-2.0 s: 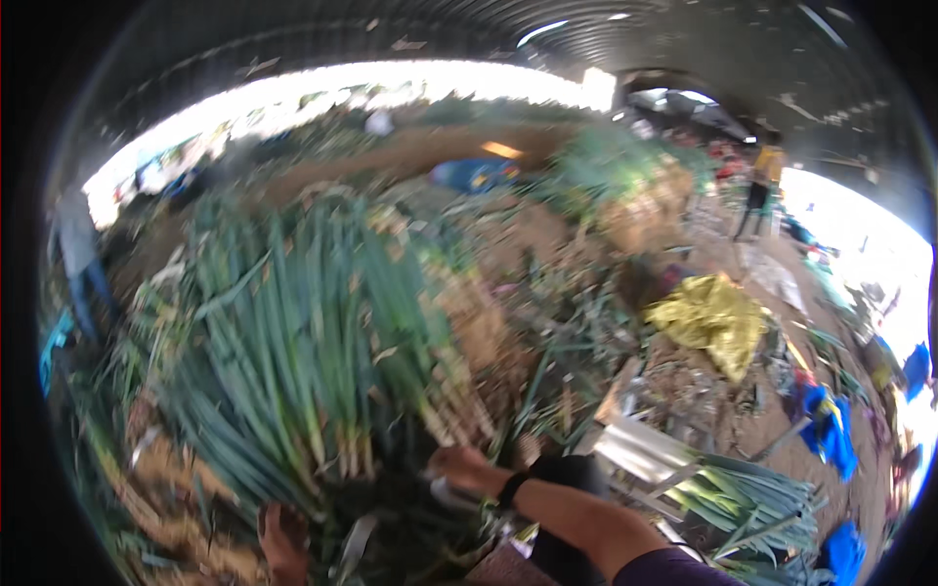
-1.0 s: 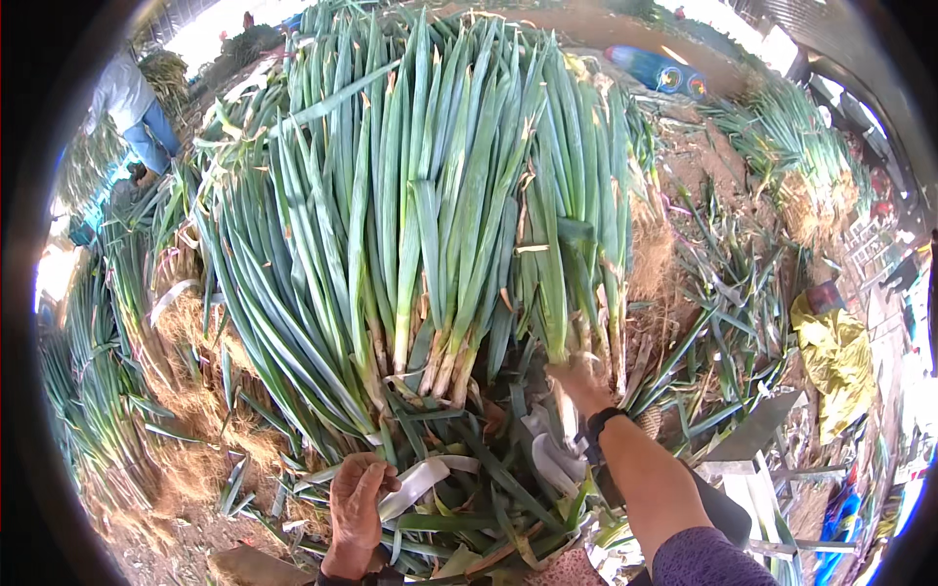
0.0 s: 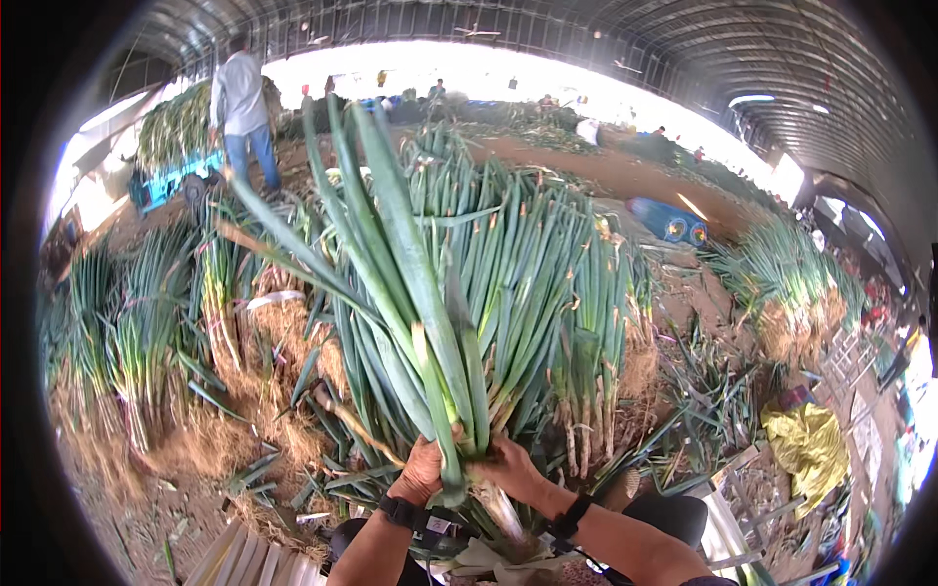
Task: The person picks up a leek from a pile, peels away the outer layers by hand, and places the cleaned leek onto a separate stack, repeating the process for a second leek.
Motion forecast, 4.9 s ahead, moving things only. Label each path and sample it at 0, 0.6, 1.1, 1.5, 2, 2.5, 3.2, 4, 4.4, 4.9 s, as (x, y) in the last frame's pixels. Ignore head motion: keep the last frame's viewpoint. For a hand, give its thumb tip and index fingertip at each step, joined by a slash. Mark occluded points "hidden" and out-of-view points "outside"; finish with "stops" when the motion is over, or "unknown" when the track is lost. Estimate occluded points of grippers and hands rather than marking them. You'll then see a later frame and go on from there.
large leek with green leaves: (454, 418) (402, 406) (433, 411) (385, 411) (421, 411) (419, 408) (417, 410) (418, 409) (422, 409) (405, 414)
left hand: (453, 429)/(459, 421) (413, 416)/(409, 401) (410, 415)/(431, 399) (391, 405)/(393, 396) (409, 415)/(438, 405) (420, 408)/(427, 412) (392, 403)/(418, 400) (421, 409)/(411, 390) (414, 405)/(415, 386) (406, 403)/(405, 401)
right hand: (469, 470)/(471, 445) (529, 541)/(533, 523) (450, 451)/(448, 437) (484, 525)/(490, 509) (446, 465)/(442, 432) (437, 456)/(446, 447) (445, 466)/(454, 454) (449, 462)/(449, 450) (442, 458)/(450, 444) (484, 432)/(477, 439)

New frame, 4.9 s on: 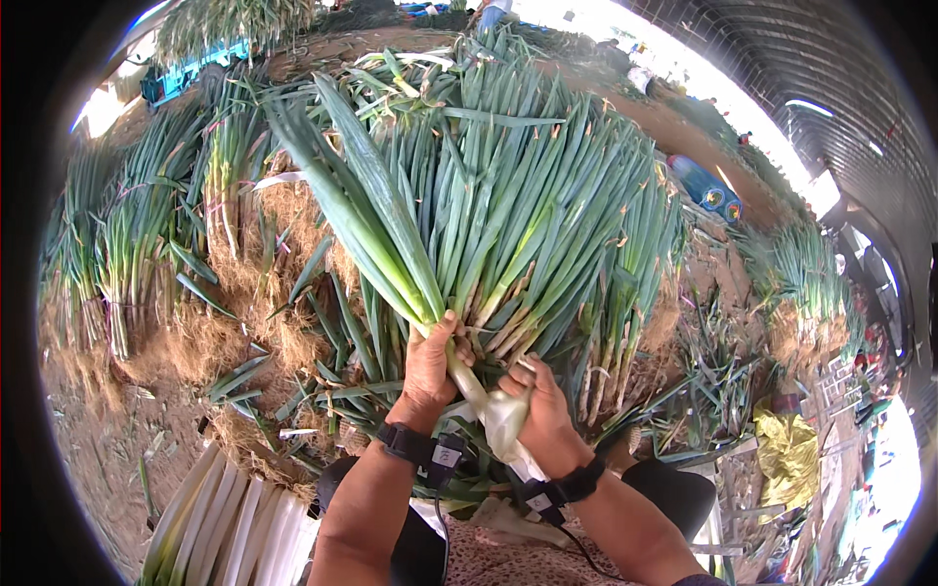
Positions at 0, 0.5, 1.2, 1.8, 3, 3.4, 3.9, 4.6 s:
large leek with green leaves: (435, 325) (339, 320) (246, 287) (445, 367) (393, 343) (466, 356) (466, 369) (387, 341)
left hand: (445, 313)/(441, 309) (349, 296)/(345, 300) (264, 256)/(258, 268) (412, 342)/(465, 338) (353, 310)/(414, 320) (476, 351)/(479, 344) (493, 354)/(481, 344) (422, 360)/(413, 350)
right hand: (532, 362)/(521, 369) (569, 548)/(567, 536) (556, 517)/(564, 447) (471, 433)/(480, 376) (557, 431)/(567, 413) (488, 446)/(501, 425) (488, 447)/(493, 432) (553, 473)/(536, 469)

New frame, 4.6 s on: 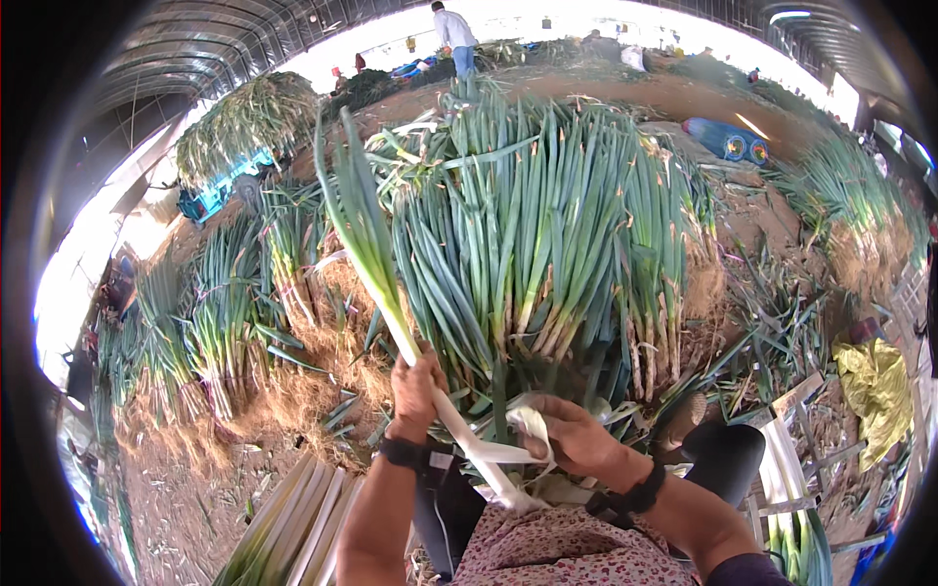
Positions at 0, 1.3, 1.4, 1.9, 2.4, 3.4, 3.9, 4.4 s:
large leek with green leaves: (406, 344) (333, 354) (334, 360) (300, 348) (208, 432) hidden hidden hidden
bunch of leek leaves and peeled skins: (538, 421) (538, 421) (538, 421) (538, 421) (538, 421) (554, 475) (542, 457) (574, 387)
left hand: (432, 353)/(428, 349) (345, 341)/(345, 349) (341, 347)/(342, 356) (307, 330)/(308, 343) (198, 418)/(208, 423) (466, 479)/(467, 476) (448, 445)/(463, 445) (527, 387)/(537, 379)
right hand: (530, 418)/(518, 418) (493, 472)/(494, 461) (518, 494)/(519, 484) (490, 460)/(480, 420) (654, 410)/(654, 413) (676, 484)/(668, 497) (639, 414)/(631, 434) (687, 363)/(661, 367)

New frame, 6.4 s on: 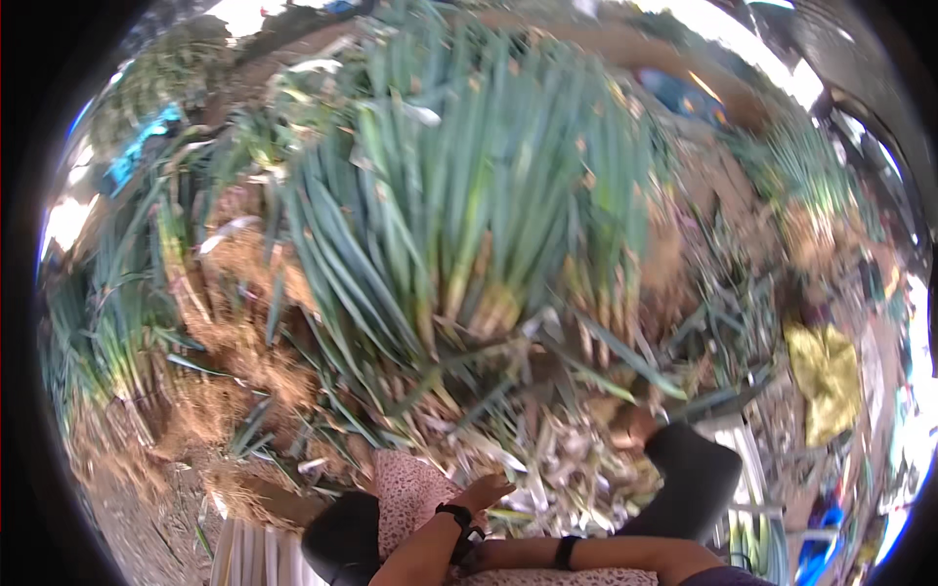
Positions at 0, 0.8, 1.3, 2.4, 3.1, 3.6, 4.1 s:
bunch of loose leek leaves and scraps: (513, 396) (513, 396) (549, 433) (532, 435) (530, 473) (524, 492) (534, 451)
left hand: (497, 500)/(503, 489) (511, 388)/(504, 355) (516, 424)/(510, 398) (522, 432)/(520, 411) (521, 522)/(517, 505) (474, 472)/(461, 465) (533, 466)/(518, 452)
right hand: (474, 557)/(471, 556) (600, 381)/(624, 367) (702, 395)/(699, 411) (697, 392)/(701, 395) (531, 512)/(539, 511) (598, 512)/(613, 509) (544, 455)/(539, 457)

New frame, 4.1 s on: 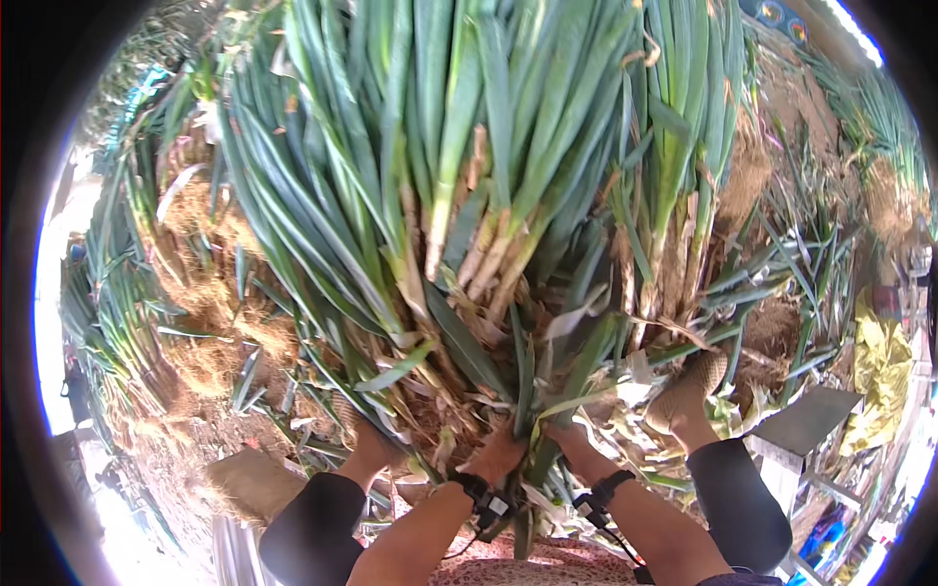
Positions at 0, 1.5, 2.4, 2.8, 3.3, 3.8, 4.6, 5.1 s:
large leek with green leaves: hidden hidden (414, 343) (383, 363) (336, 460) (271, 408) (314, 388) (284, 424)
left hand: (526, 441)/(511, 414) (195, 386)/(210, 362) (231, 399)/(231, 362) (259, 387)/(229, 363) (267, 508)/(297, 431) (239, 436)/(280, 378) (214, 439)/(254, 338) (235, 437)/(230, 384)
right hand: (541, 428)/(537, 424) (183, 434)/(171, 375) (416, 391)/(434, 380) (397, 434)/(408, 425) (404, 519)/(400, 489) (346, 468)/(345, 439) (390, 450)/(407, 394) (343, 491)/(350, 438)

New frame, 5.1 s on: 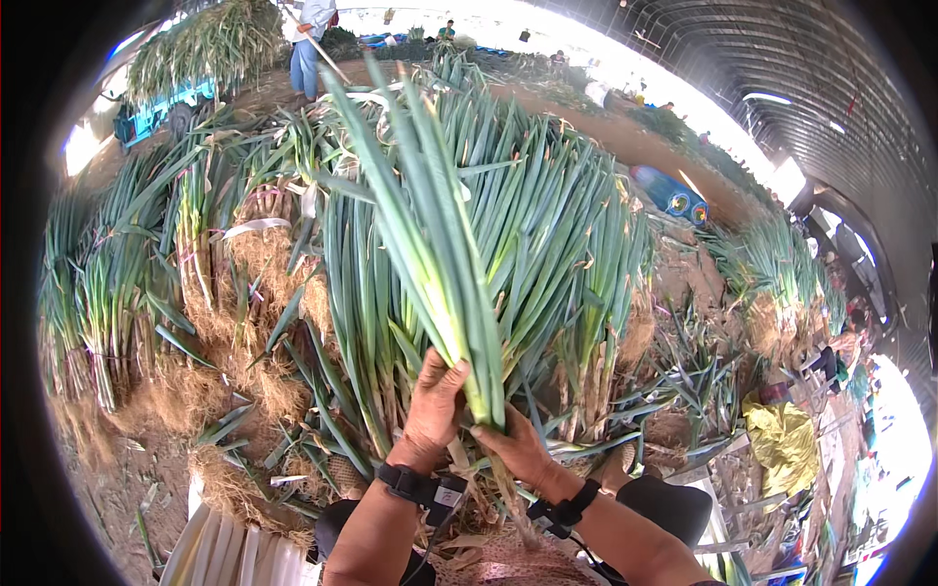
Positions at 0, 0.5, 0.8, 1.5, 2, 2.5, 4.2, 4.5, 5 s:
large leek with green leaves: (472, 374) (447, 360) (463, 363) (469, 352) (468, 354) (459, 369) (470, 355) (426, 355) (413, 363)
left hand: (463, 363)/(462, 342) (447, 356)/(458, 340) (449, 358)/(468, 349) (477, 370)/(463, 341) (467, 365)/(467, 341) (439, 351)/(475, 352) (448, 343)/(478, 351) (414, 355)/(443, 344) (436, 357)/(436, 354)
right hand: (474, 431)/(477, 406) (517, 481)/(519, 484) (491, 418)/(481, 426) (483, 422)/(488, 418) (484, 416)/(487, 415) (482, 431)/(478, 404) (481, 422)/(476, 402) (446, 431)/(446, 412) (462, 442)/(458, 432)

